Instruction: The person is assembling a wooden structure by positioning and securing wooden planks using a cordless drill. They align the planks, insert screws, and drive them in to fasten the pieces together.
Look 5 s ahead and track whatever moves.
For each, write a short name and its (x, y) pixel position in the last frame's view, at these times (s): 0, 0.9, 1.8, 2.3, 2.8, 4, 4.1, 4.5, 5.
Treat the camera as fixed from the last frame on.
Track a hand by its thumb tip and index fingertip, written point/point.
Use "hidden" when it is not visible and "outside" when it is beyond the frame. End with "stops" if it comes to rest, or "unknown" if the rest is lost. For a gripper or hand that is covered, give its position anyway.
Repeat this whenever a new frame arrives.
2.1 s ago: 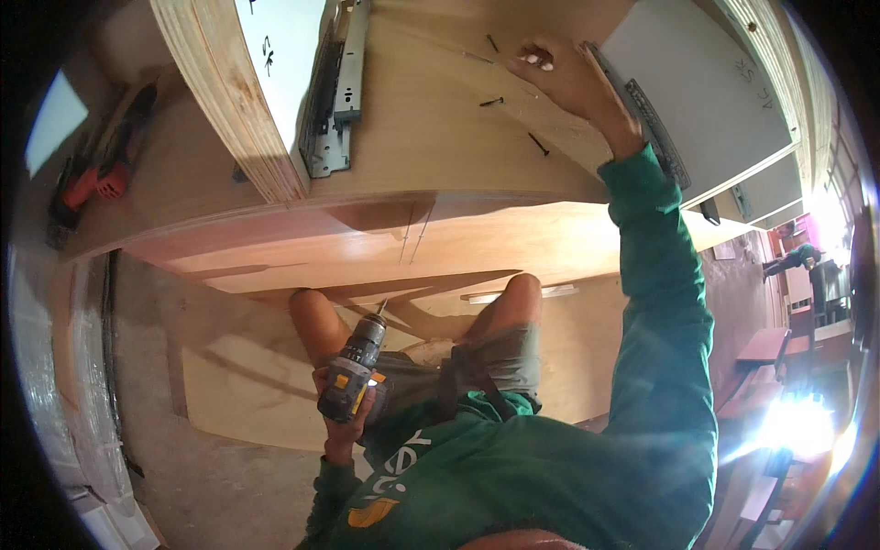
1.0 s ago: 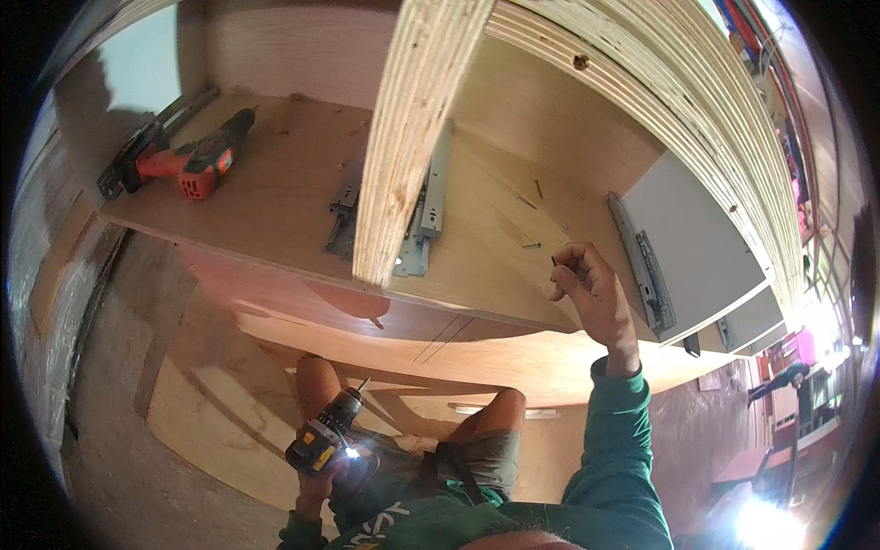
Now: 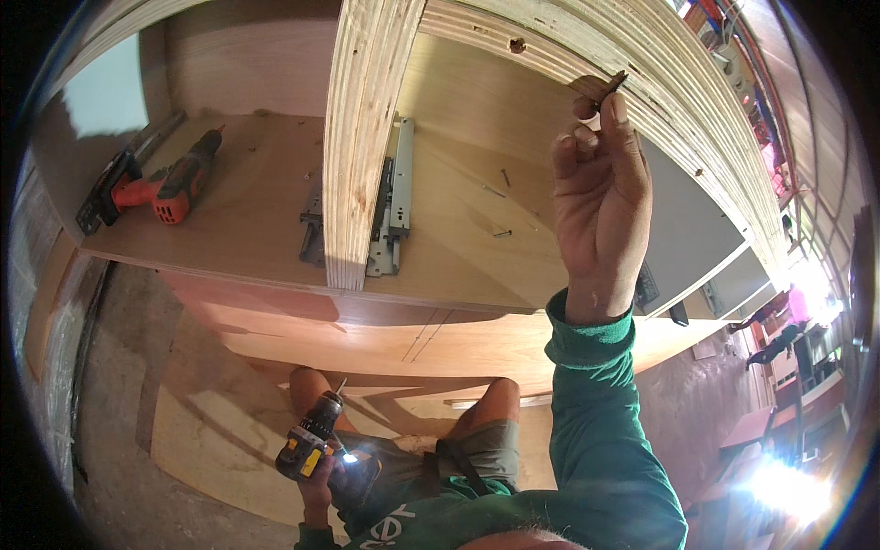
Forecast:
grey and yellow cordless drill: (312, 440) (378, 393) (438, 343) (460, 303) (456, 284) (455, 254) (460, 251) (456, 244) (449, 240)
black screw: (613, 85) (515, 214) (568, 192) (565, 107) (557, 116) (546, 66) (549, 63) (537, 51) (537, 57)
left hand: (328, 457)/(327, 447) (383, 431)/(401, 370) (425, 374)/(470, 329) (443, 309)/(487, 285) (427, 310)/(480, 282) (443, 270)/(479, 237) (447, 264)/(481, 227) (441, 256)/(485, 217) (428, 251)/(471, 225)
right hand: (625, 113)/(606, 103) (521, 233)/(501, 213) (560, 209)/(549, 186) (593, 136)/(604, 94) (565, 85)/outside (576, 59)/outside (579, 58)/outside (595, 51)/outside (609, 131)/(671, 74)

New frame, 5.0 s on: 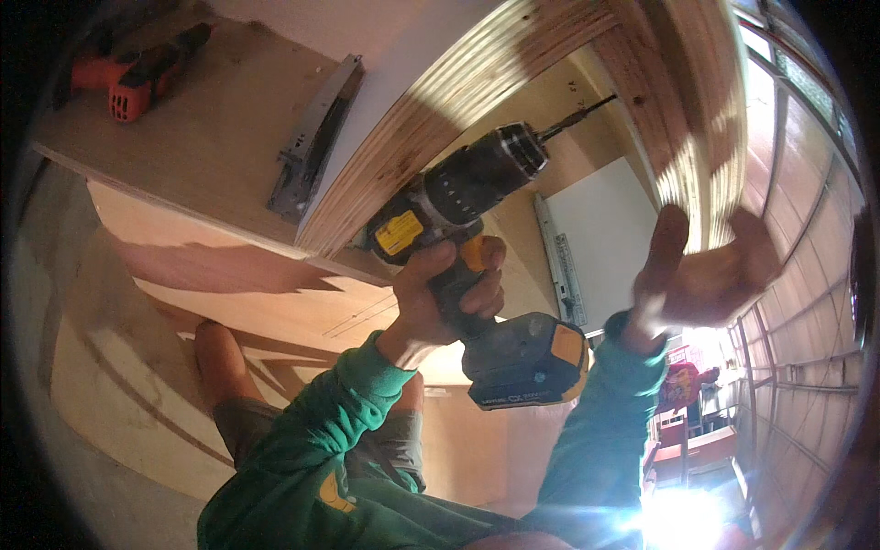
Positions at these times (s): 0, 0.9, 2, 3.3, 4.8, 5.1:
black screw: (598, 104) (567, 103) (573, 106) (572, 101) (584, 110) (600, 119)
left hand: (429, 242)/(473, 228) (429, 233)/(467, 222) (429, 235)/(471, 225) (427, 234)/(463, 232) (431, 246)/(477, 206) (426, 253)/(492, 264)
right hand: (655, 207)/(719, 193) (658, 146)/(628, 113) (660, 146)/(634, 116) (653, 140)/(622, 110) (630, 136)/(748, 32) (627, 140)/(737, 54)

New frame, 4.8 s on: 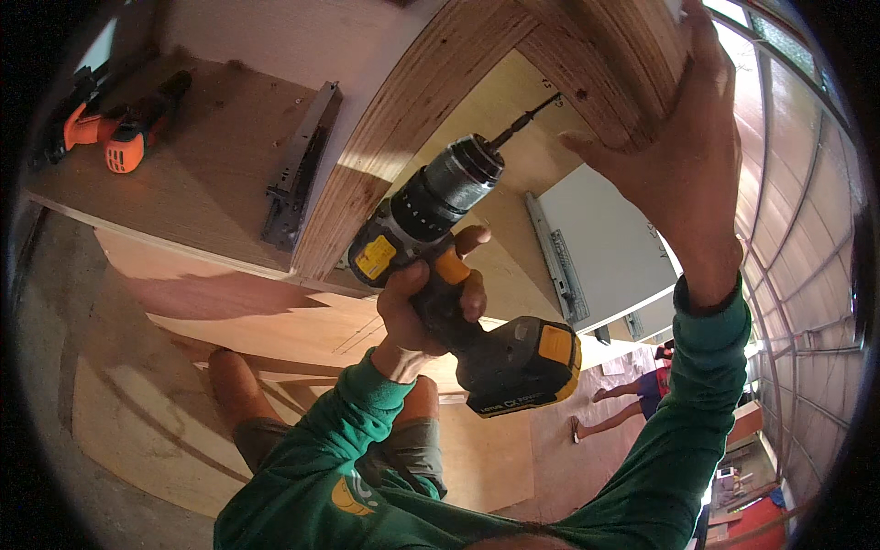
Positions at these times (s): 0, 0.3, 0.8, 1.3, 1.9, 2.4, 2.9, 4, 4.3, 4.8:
grey and yellow cordless drill: (432, 250) (436, 252) (445, 257) (441, 250) (454, 246) (466, 238) (456, 244) (427, 423) (420, 434) (401, 426)
black screw: (546, 103) (561, 110) (582, 111) (571, 101) (580, 99) hidden hidden hidden hidden hidden
left hand: (411, 257)/(453, 213) (406, 264)/(470, 268) (432, 276)/(484, 276) (434, 260)/(482, 272) (443, 248)/(493, 269) (453, 246)/(506, 271) (441, 242)/(494, 264) (438, 444)/(440, 415) (431, 453)/(428, 422) (419, 440)/(412, 419)
right hand: (594, 122)/outside (592, 127)/(691, 16) (608, 132)/(703, 26) (606, 135)/(700, 26) (600, 127)/(698, 17) (601, 129)/(693, 19) (584, 123)/(670, 14) (544, 25)/outside (564, 34)/outside (654, 148)/(714, 125)

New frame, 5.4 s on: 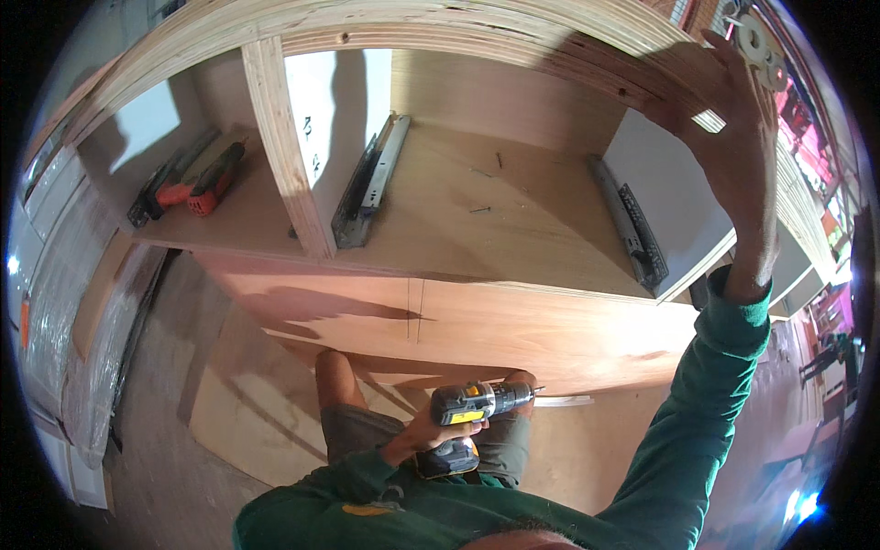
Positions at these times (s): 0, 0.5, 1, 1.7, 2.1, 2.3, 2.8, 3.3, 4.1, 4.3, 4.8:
grey and yellow cordless drill: (467, 410) (473, 330) (555, 240) (576, 224) (588, 229) (585, 228) (579, 237) (576, 243) (572, 251) stops
left hand: (479, 428)/(484, 408) (415, 345)/(505, 318) (502, 241)/(574, 227) (538, 226)/(602, 202) (552, 228)/(614, 211) (541, 234)/(605, 226) (534, 239)/(606, 241) (533, 251)/(597, 235) (529, 259)/(593, 247) (537, 258)/(598, 250) (563, 263)/(594, 275)
right hand: (672, 108)/(702, 38) (668, 132)/(725, 60) (685, 119)/(750, 72) (695, 119)/(749, 65) (692, 129)/(759, 74) (679, 126)/(744, 72) (683, 131)/(740, 74) (680, 131)/(740, 77) stops

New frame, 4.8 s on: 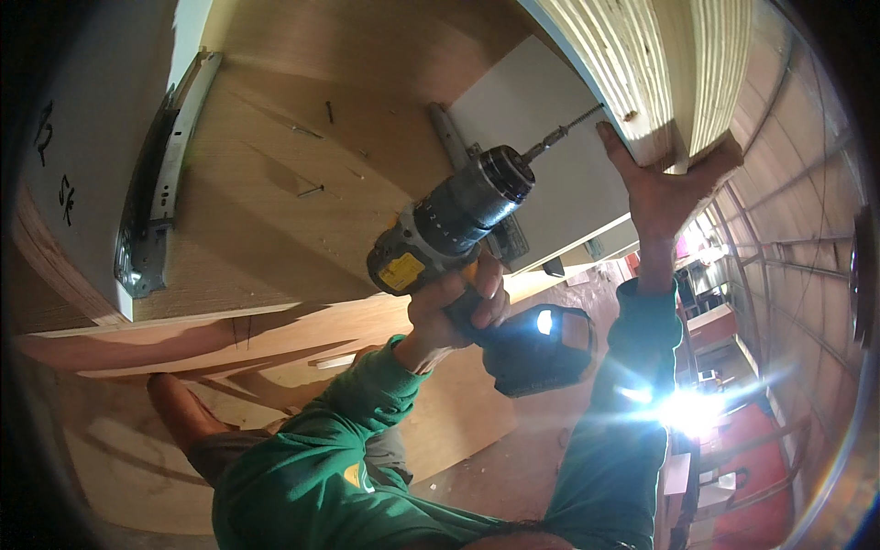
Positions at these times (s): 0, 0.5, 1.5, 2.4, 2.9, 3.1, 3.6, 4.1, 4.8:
grey and yellow cordless drill: (451, 253) (469, 243) (466, 245) (394, 331) (311, 435) (289, 430) (273, 412) (262, 409) (270, 410)
dark screw: (584, 117) (605, 110) hidden hidden hidden hidden hidden hidden hidden
left hand: (447, 275)/(482, 284) (467, 271)/(503, 282) (447, 243)/(495, 263) (393, 354)/(420, 332) (319, 449)/(314, 415) (297, 446)/(287, 424) (284, 430)/(275, 420) (273, 429)/(266, 418) (282, 430)/(274, 417)
right hand: (604, 127)/(702, 120) (604, 130)/(709, 120) (600, 130)/(692, 112) (594, 128)/(710, 112) (502, 115)/(615, 85) (537, 136)/(650, 130) (556, 149)/(658, 172) (594, 183)/(669, 192) (572, 190)/(645, 194)

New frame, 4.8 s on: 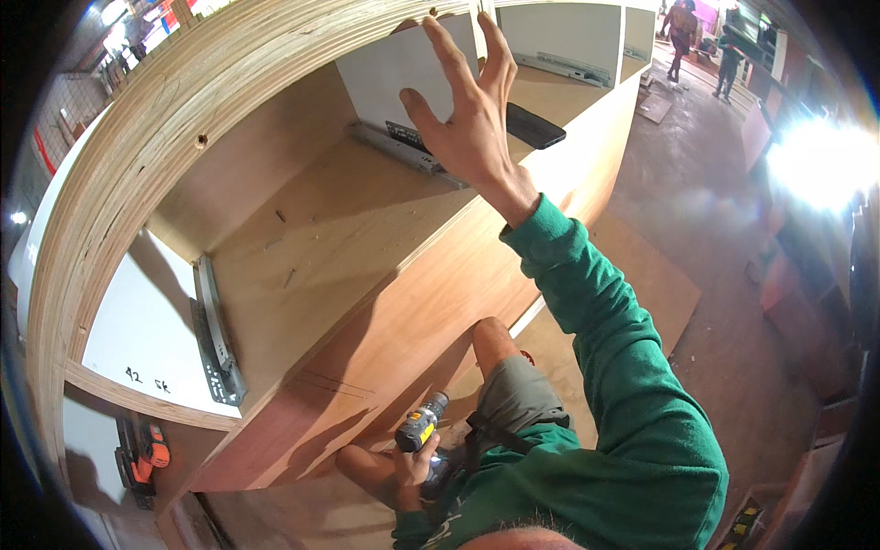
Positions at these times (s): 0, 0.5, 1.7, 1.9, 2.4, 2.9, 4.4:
grey and yellow cordless drill: (419, 428) (410, 440) (466, 389) (491, 372) (499, 370) (502, 372) (482, 380)
black screw: (289, 278) (289, 278) (289, 278) (289, 278) (289, 278) hidden (501, 332)
left hand: (435, 439)/(428, 431) (425, 446)/(416, 442) (475, 405)/(457, 390) (503, 379)/(484, 357) (511, 375)/(492, 349) (519, 381)/(498, 355) (499, 386)/(480, 367)
right hand: (405, 100)/(434, 28) (559, 354)/(563, 350) (542, 353)/(545, 354) (572, 371)/(576, 372) (526, 251)/(522, 246) (276, 283)/(276, 266) (509, 308)/(505, 314)

